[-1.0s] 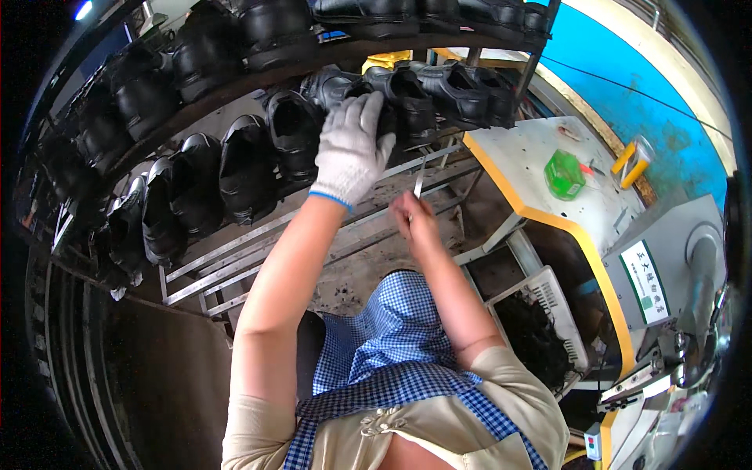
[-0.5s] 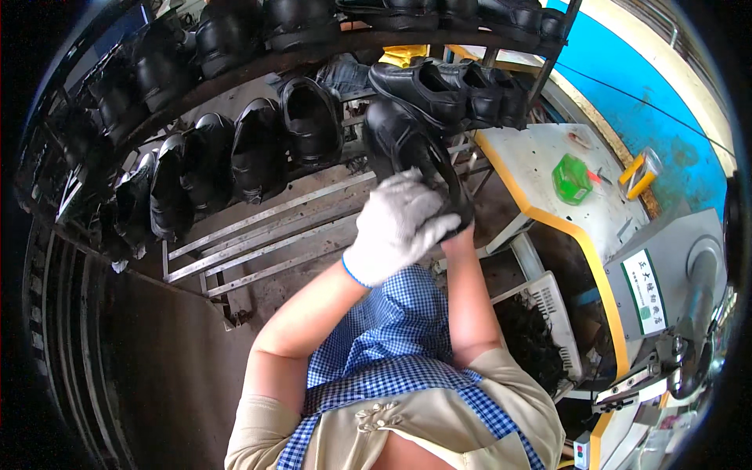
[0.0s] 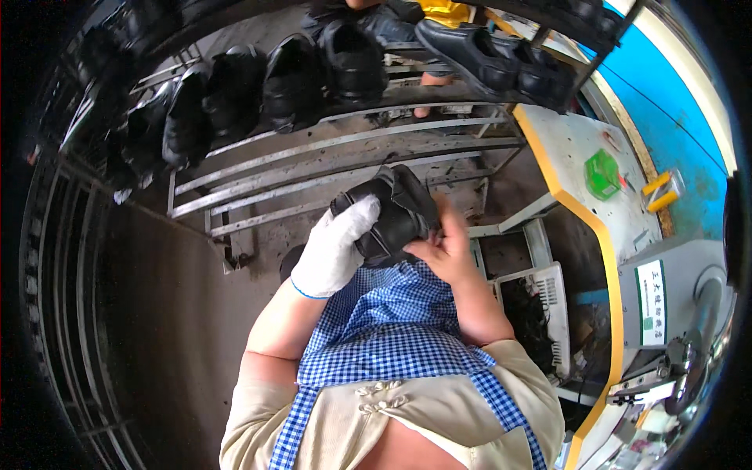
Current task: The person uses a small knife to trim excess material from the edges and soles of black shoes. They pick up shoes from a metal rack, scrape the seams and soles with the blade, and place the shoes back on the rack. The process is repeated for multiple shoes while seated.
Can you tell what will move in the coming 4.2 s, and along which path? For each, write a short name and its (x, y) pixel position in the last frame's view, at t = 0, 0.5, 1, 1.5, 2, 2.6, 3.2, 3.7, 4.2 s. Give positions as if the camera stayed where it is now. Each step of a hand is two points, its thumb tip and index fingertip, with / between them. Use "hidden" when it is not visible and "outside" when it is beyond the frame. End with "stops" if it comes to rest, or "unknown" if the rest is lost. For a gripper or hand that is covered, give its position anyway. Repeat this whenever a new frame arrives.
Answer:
black leather shoe: (390, 211) (348, 237) (325, 229) (338, 236) (297, 226) (344, 230) (329, 295) (341, 299) (346, 215)
small knife with yellow handle: hidden hidden (377, 249) (400, 230) (433, 202) (411, 238) (384, 282) (392, 281) hidden
left hand: (368, 204)/(392, 190) (372, 245)/(380, 221) (376, 243)/(376, 232) (371, 248)/(373, 236) (361, 248)/(365, 230) (300, 218)/(274, 184) (363, 285)/(351, 225) (373, 293)/(372, 240) (295, 175)/(282, 144)
right hand: (403, 247)/(423, 195) (397, 225)/(395, 204) (397, 242)/(392, 228) (404, 238)/(407, 226) (412, 242)/(401, 217) (410, 244)/(381, 247) (393, 260)/(383, 249) (406, 272)/(407, 249) (408, 284)/(398, 266)

